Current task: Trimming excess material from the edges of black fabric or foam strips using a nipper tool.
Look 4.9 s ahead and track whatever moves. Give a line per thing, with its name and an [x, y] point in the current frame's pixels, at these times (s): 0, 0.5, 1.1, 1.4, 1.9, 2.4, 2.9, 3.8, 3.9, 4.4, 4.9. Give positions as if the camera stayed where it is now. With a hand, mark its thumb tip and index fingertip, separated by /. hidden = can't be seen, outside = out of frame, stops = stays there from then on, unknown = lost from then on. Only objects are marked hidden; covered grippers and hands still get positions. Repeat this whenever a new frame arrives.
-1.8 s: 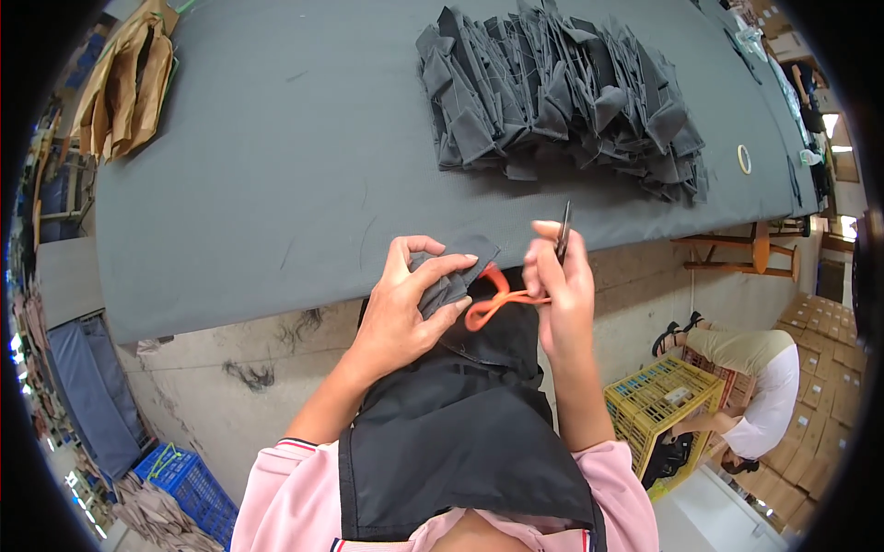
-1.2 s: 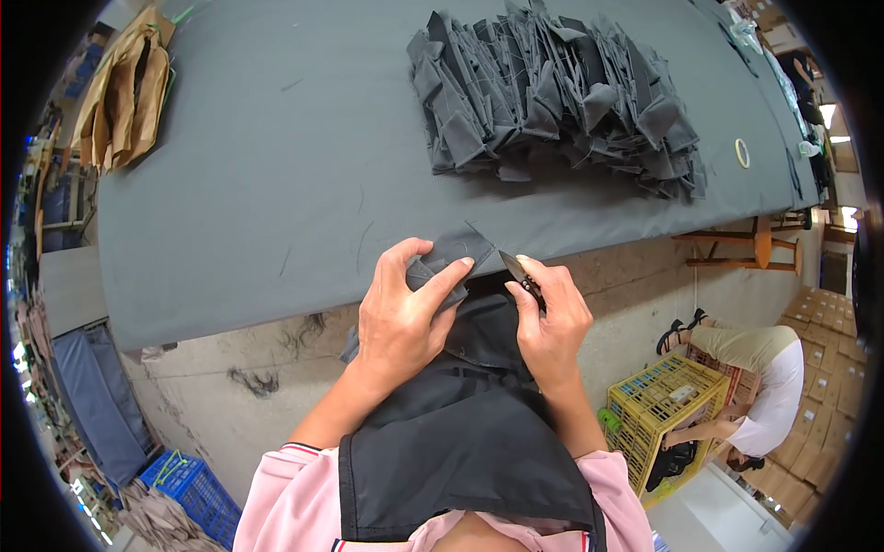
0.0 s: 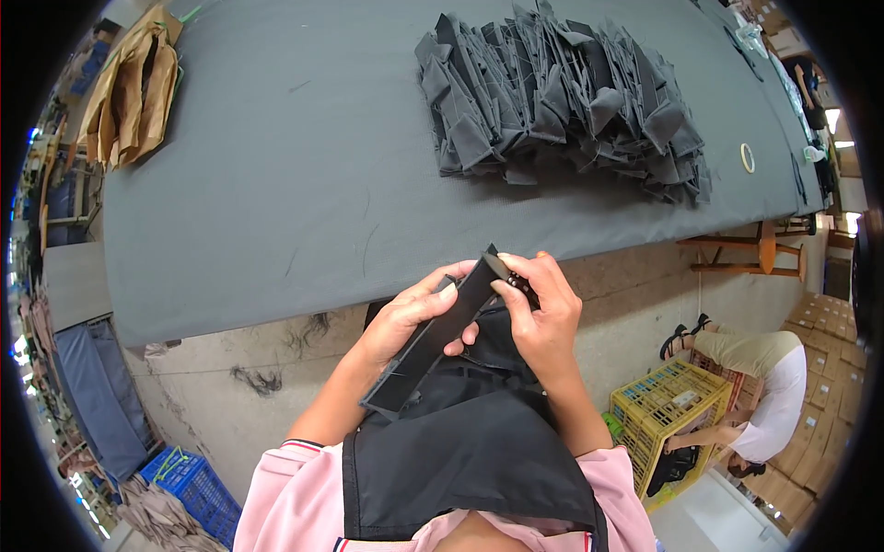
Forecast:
dark gray sewn fabric strip: [435, 333] [462, 280] [449, 311] [451, 314] [452, 312] [454, 321] [455, 327] [460, 318] stops
black thread nippers with orange cord: [511, 277] [512, 254] [505, 292] [497, 291] [493, 290] [485, 282] [519, 279] [488, 299] [488, 298] [499, 301] [508, 313]
left hand: [454, 282]/[479, 266] [481, 309]/[465, 238] [449, 287]/[466, 281] [455, 291]/[470, 283] [461, 295]/[474, 284] [453, 292]/[476, 294] [460, 299]/[480, 302] [458, 292]/[476, 298] [460, 292]/[478, 298] [460, 286]/[479, 294] [467, 307]/[476, 290]
right hand: [503, 282]/[511, 259] [481, 257]/[498, 236] [497, 298]/[508, 278] [495, 298]/[502, 280] [495, 294]/[498, 278] [504, 291]/[499, 274] [519, 289]/[517, 272] [486, 304]/[494, 287] [487, 304]/[493, 287] [496, 306]/[504, 291] [480, 314]/[493, 302]

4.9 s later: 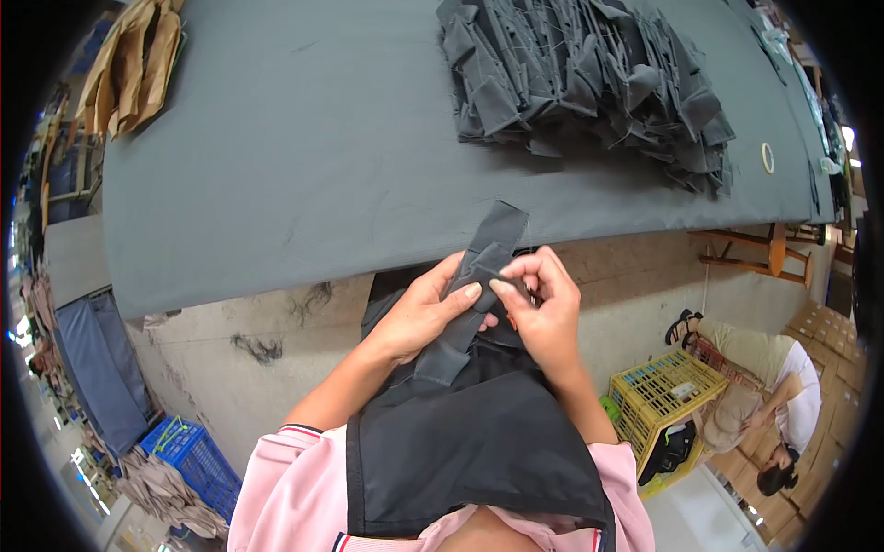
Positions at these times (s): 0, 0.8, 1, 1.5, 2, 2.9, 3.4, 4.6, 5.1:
dark gray sewn fabric strip: [472, 295] [465, 269] [468, 269] [463, 270] [466, 273] [479, 279] [465, 268] [431, 208] [434, 203]
black thread nippers with orange cord: [525, 290] [508, 298] [506, 294] [521, 261] [523, 258] [514, 260] [533, 267] [496, 308] [463, 308]
left hand: [481, 281]/[491, 263] [467, 270]/[463, 237] [466, 269]/[467, 235] [465, 275]/[474, 246] [470, 278]/[480, 249] [483, 293]/[480, 246] [466, 267]/[473, 244] [420, 184]/[437, 173] [425, 183]/[434, 172]
right hand: [494, 289]/[509, 277] [505, 309]/[518, 289] [507, 300]/[513, 284] [523, 270]/[530, 247] [522, 267]/[532, 249] [515, 267]/[516, 245] [522, 271]/[527, 256] [474, 321]/[490, 285] [463, 317]/[471, 295]

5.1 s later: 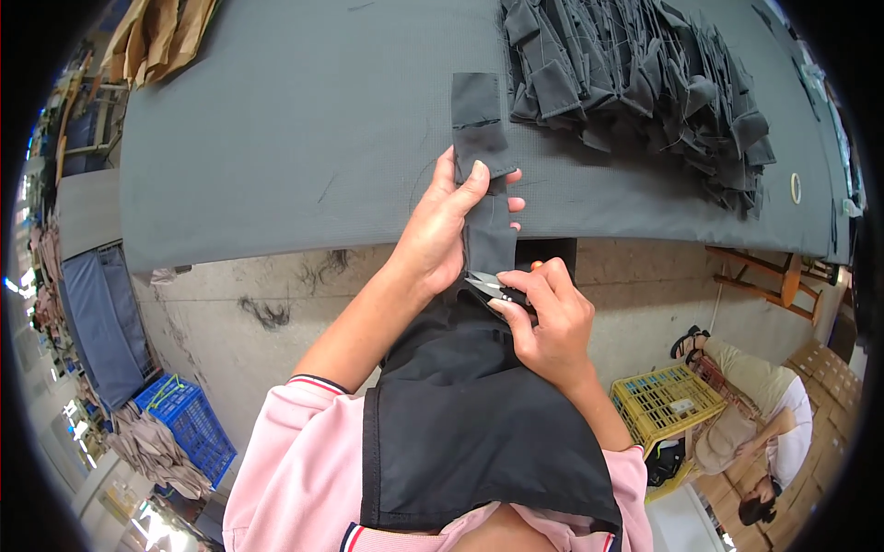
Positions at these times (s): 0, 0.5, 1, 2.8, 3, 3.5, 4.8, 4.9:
black thread nippers with orange cord: [500, 291] [514, 298] [498, 295] [543, 286] [537, 281] [530, 271] [538, 279] [533, 278]
right hand: [499, 301]/[510, 279] [509, 307]/[522, 285] [498, 307]/[506, 284] [526, 301]/[540, 277] [531, 293]/[543, 272] [519, 278]/[530, 259] [530, 284]/[543, 267] [528, 286]/[536, 268]

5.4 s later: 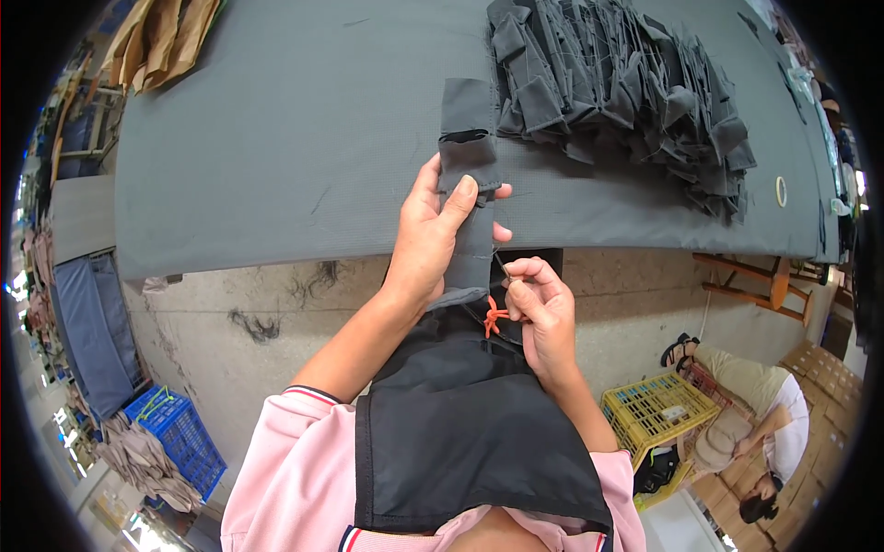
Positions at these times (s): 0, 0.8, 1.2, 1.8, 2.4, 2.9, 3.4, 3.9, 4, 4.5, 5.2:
dark gray sewn fabric strip: [472, 196] [478, 202] [483, 202] [485, 203] [491, 218] [495, 273] [483, 288] [479, 292] [479, 291] [482, 291] [482, 275]
black thread nippers with orange cord: [507, 275] [514, 300] [505, 285] [493, 288] [517, 291] [596, 242] [535, 234] [534, 291] [541, 291] [529, 288] [512, 273]
left hand: [473, 174]/[475, 158] [486, 187]/[480, 164] [486, 189]/[483, 166] [484, 192]/[481, 171] [484, 192]/[495, 183] [492, 293]/[477, 227] [499, 313]/[474, 285] [491, 318]/[490, 269] [493, 313]/[490, 267] [496, 319]/[484, 279] [497, 307]/[492, 255]
right hand: [510, 283]/[511, 270] [515, 301]/[525, 281] [511, 293]/[518, 279] [497, 297]/[507, 278] [507, 302]/[527, 278] [560, 229]/[561, 238] [512, 229]/[512, 218] [526, 295]/[539, 282] [531, 296]/[542, 284] [521, 296]/[537, 283] [513, 281]/[527, 269]

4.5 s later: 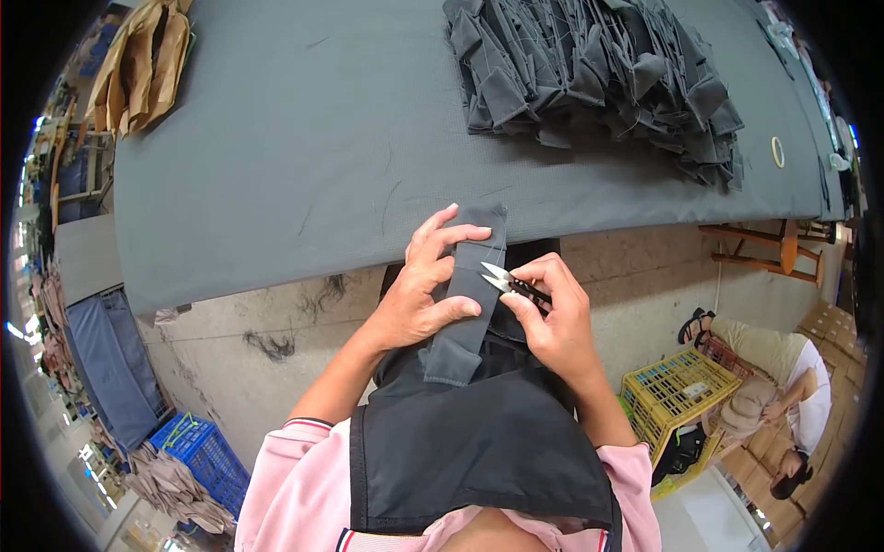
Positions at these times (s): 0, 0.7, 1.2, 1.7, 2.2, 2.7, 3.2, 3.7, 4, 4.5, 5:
dark gray sewn fabric strip: [468, 293] [467, 276] [526, 267] [571, 293] [616, 318] [646, 328] [643, 324] [648, 355] [631, 346] [657, 309] [618, 265]
black thread nippers with orange cord: [515, 284] [495, 271] [535, 268] [600, 279] [640, 316] [608, 390] [633, 377] [660, 343] [651, 334] [646, 334] [615, 298]
left hand: [484, 319]/[471, 280] [485, 307]/[475, 254] [531, 297]/[530, 258] [603, 268]/[586, 276] [640, 293]/[642, 281] [663, 287]/[662, 288] [640, 284]/[640, 286] [675, 350]/[662, 334] [635, 345]/[636, 335] [630, 333]/[627, 330] [585, 302]/[576, 294]
right hand: [508, 293]/[523, 279] [498, 279]/[511, 265] [530, 278]/[551, 277] [590, 289]/[598, 277] [647, 312]/[642, 299] [612, 374]/[641, 367] [628, 372]/[653, 365] [663, 343]/[654, 334] [650, 338]/[639, 328] [649, 329]/[634, 325] [622, 292]/[604, 285]

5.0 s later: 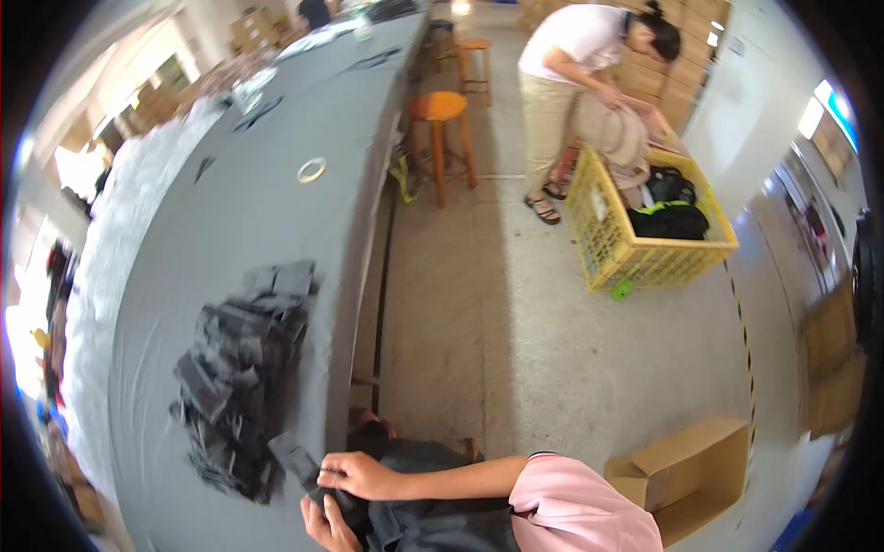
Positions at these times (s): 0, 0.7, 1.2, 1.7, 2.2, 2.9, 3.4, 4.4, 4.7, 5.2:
dark gray sewn fabric strip: [309, 472] [311, 522] [305, 518] [303, 519] [321, 523] stops
black thread nippers with orange cord: [336, 475] [316, 504] [311, 497] [319, 500] [328, 502] [328, 513] [334, 511] stops
left hand: [328, 499]/[329, 499] [311, 525]/[320, 538] [305, 519]/[314, 532] [291, 524]/[308, 525] [307, 518]/[318, 517] [307, 519]/[316, 517] [304, 519]/[310, 513] [306, 518]/[323, 532] stops
right hand: [319, 479]/[328, 478] [320, 512]/[302, 496] [315, 499]/[305, 494] [290, 507]/[296, 504] [331, 509]/[318, 498] [338, 514]/[318, 508] [340, 514]/[325, 506] [336, 523]/[321, 517] [344, 518]/[324, 515] [341, 520]/[329, 512]

